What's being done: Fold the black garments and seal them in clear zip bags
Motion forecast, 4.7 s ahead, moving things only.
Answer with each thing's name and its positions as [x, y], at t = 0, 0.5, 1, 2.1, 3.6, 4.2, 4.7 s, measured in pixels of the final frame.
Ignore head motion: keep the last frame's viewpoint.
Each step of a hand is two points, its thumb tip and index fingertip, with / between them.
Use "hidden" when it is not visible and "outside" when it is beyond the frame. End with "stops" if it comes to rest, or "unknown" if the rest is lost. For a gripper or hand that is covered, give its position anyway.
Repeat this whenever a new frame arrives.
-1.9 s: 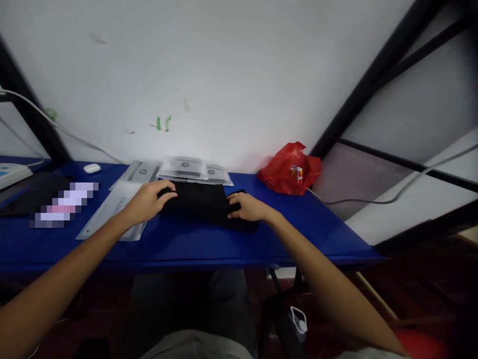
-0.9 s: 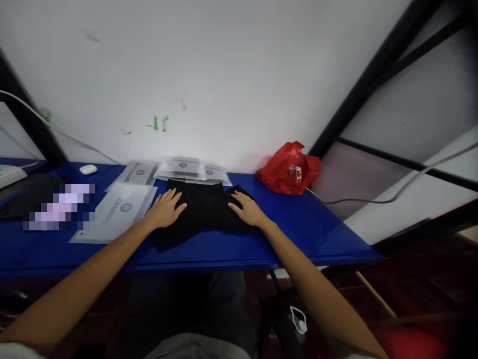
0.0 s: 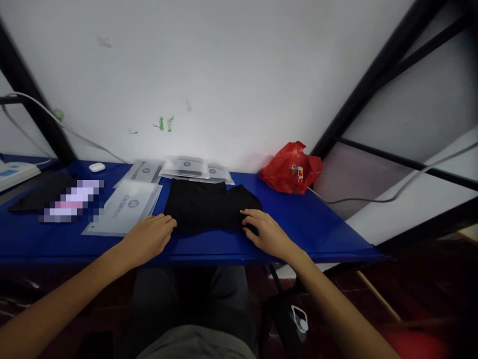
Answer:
black garment: [207, 207] [209, 215] [210, 213] [206, 209] [191, 214] [199, 214] [210, 216]
left hand: [170, 229]/[174, 232] [173, 203]/[176, 204] [179, 220]/[182, 212] [170, 197]/[172, 193] [152, 190]/[149, 189] [178, 186]/[177, 182] [200, 213]/[203, 208]
right hand: [246, 229]/[240, 228] [245, 210]/[245, 215] [241, 228]/[243, 220] [237, 197]/[237, 191] [226, 202]/[223, 201] [222, 217]/[221, 219] [221, 215]/[218, 213]

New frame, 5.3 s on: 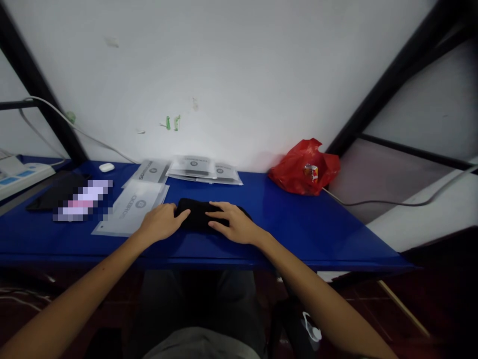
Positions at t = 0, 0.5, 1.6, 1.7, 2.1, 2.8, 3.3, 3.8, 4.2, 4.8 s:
black garment: [203, 215] [205, 212] [215, 214] [214, 210] [213, 214] [200, 213] [186, 214] [224, 212] [260, 217] [260, 217]
frosted zip bag with logo: [133, 207] [133, 207] [133, 207] [133, 207] [133, 207] [133, 207] [132, 207] [177, 206] [203, 200] [205, 201]
left hand: [188, 209]/[178, 216] [190, 207]/[186, 203] [203, 206]/[206, 200] [220, 219]/[220, 210] [204, 211]/[208, 206] [177, 210]/[179, 203] [155, 215]/[158, 217] [174, 224]/[184, 223] [193, 206]/[198, 209] [187, 206]/[189, 210]
right hand: [211, 224]/[205, 214] [220, 225]/[215, 211] [226, 232]/[223, 224] [227, 231]/[223, 224] [227, 224]/[219, 212] [214, 217]/[206, 203] [194, 218]/[187, 201] [222, 216]/[222, 204] [228, 221]/[221, 212] [215, 213]/[208, 205]

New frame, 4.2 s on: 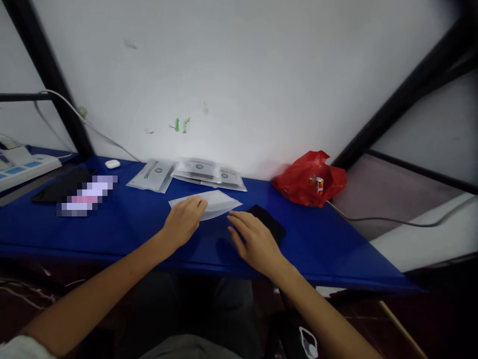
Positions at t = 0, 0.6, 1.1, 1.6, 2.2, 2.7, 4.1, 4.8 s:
black garment: [267, 225] [267, 225] [267, 225] [251, 228] [247, 227] [246, 225] [215, 223] [213, 225]
left hand: [197, 209]/[202, 213] [191, 209]/[193, 213] [183, 205]/[188, 208] [185, 203]/[188, 207] [188, 203]/[188, 208] [189, 203]/[189, 209] [196, 206]/[194, 209] [211, 213]/[213, 215]
right hand: [232, 227]/[226, 218] [219, 218]/[211, 209] [216, 228]/[210, 222] [247, 252]/[250, 227] [253, 243]/[244, 219] [249, 237]/[241, 211] [229, 233]/[212, 222] [214, 223]/[205, 216]

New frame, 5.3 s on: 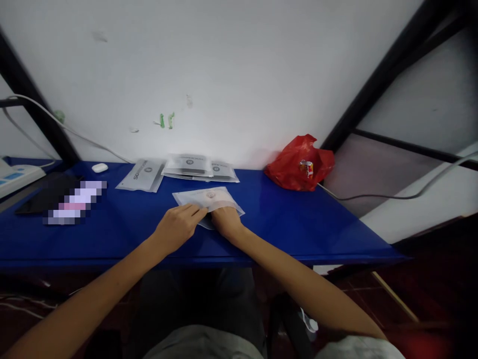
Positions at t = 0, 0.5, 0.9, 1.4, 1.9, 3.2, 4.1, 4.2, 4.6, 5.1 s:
frosted zip bag with logo: [208, 203] [204, 203] [202, 204] [202, 202] [196, 206] [194, 205] [195, 204] [197, 203] stops
left hand: [195, 213]/[205, 211] [184, 215]/[194, 211] [185, 228]/[190, 217] [175, 219]/[182, 222] [182, 207]/[185, 205] [185, 212]/[191, 219] [186, 213]/[190, 215] [184, 211]/[188, 214] [184, 214]/[185, 207] [192, 212]/[186, 194]
right hand: [213, 209]/[199, 202] [212, 238]/[202, 222] [209, 244]/[205, 220] [209, 233]/[205, 220] [197, 210]/[192, 211] [203, 218]/[196, 217] [206, 215]/[202, 219] [211, 214]/[208, 217] [223, 214]/[222, 208] [219, 213]/[219, 197]

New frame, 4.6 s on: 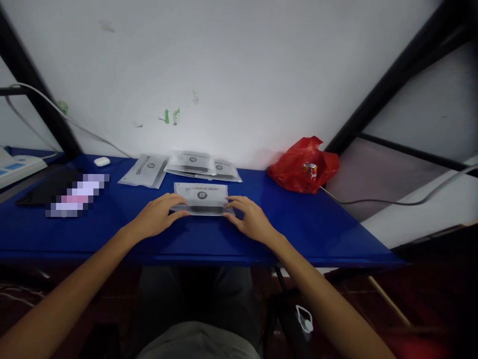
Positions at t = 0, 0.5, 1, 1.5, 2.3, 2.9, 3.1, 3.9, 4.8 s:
frosted zip bag with logo: [202, 198] [203, 199] [203, 199] [203, 198] [202, 208] [200, 208] [195, 210] [143, 162] [144, 158]
left hand: [187, 211]/[188, 204] [194, 209]/[189, 191] [192, 209]/[189, 193] [187, 205]/[184, 194] [194, 238]/[193, 219] [170, 207]/[168, 212] [161, 208]/[161, 213] [118, 175]/[120, 179] [124, 165]/[124, 164]
right hand: [226, 213]/[225, 207] [222, 212]/[222, 195] [223, 212]/[221, 196] [224, 209]/[225, 195] [232, 200]/[231, 203] [231, 197]/[229, 201] [227, 196]/[224, 199] [166, 143]/[163, 145] [141, 183]/[141, 166]

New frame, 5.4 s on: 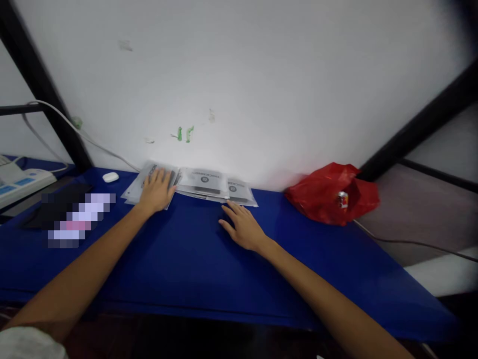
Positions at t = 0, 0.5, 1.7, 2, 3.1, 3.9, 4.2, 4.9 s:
frosted zip bag with garment inside: [203, 179] [203, 179] [202, 181] [203, 188] [205, 234] [209, 234] [210, 237] [214, 244]
left hand: [175, 187]/[171, 173] [209, 223]/[207, 212] [208, 222]/[209, 213] [204, 216]/[208, 213] [198, 241]/[206, 240] [207, 245]/[204, 241] [210, 246]/[209, 244] [219, 285]/[210, 282]
right hand: [219, 222]/[219, 207] [234, 227]/[235, 214] [218, 197]/[216, 194] [219, 205]/[216, 204] [237, 248]/[232, 249] [243, 249]/[236, 251] [232, 254]/[225, 252] [248, 231]/[247, 228]

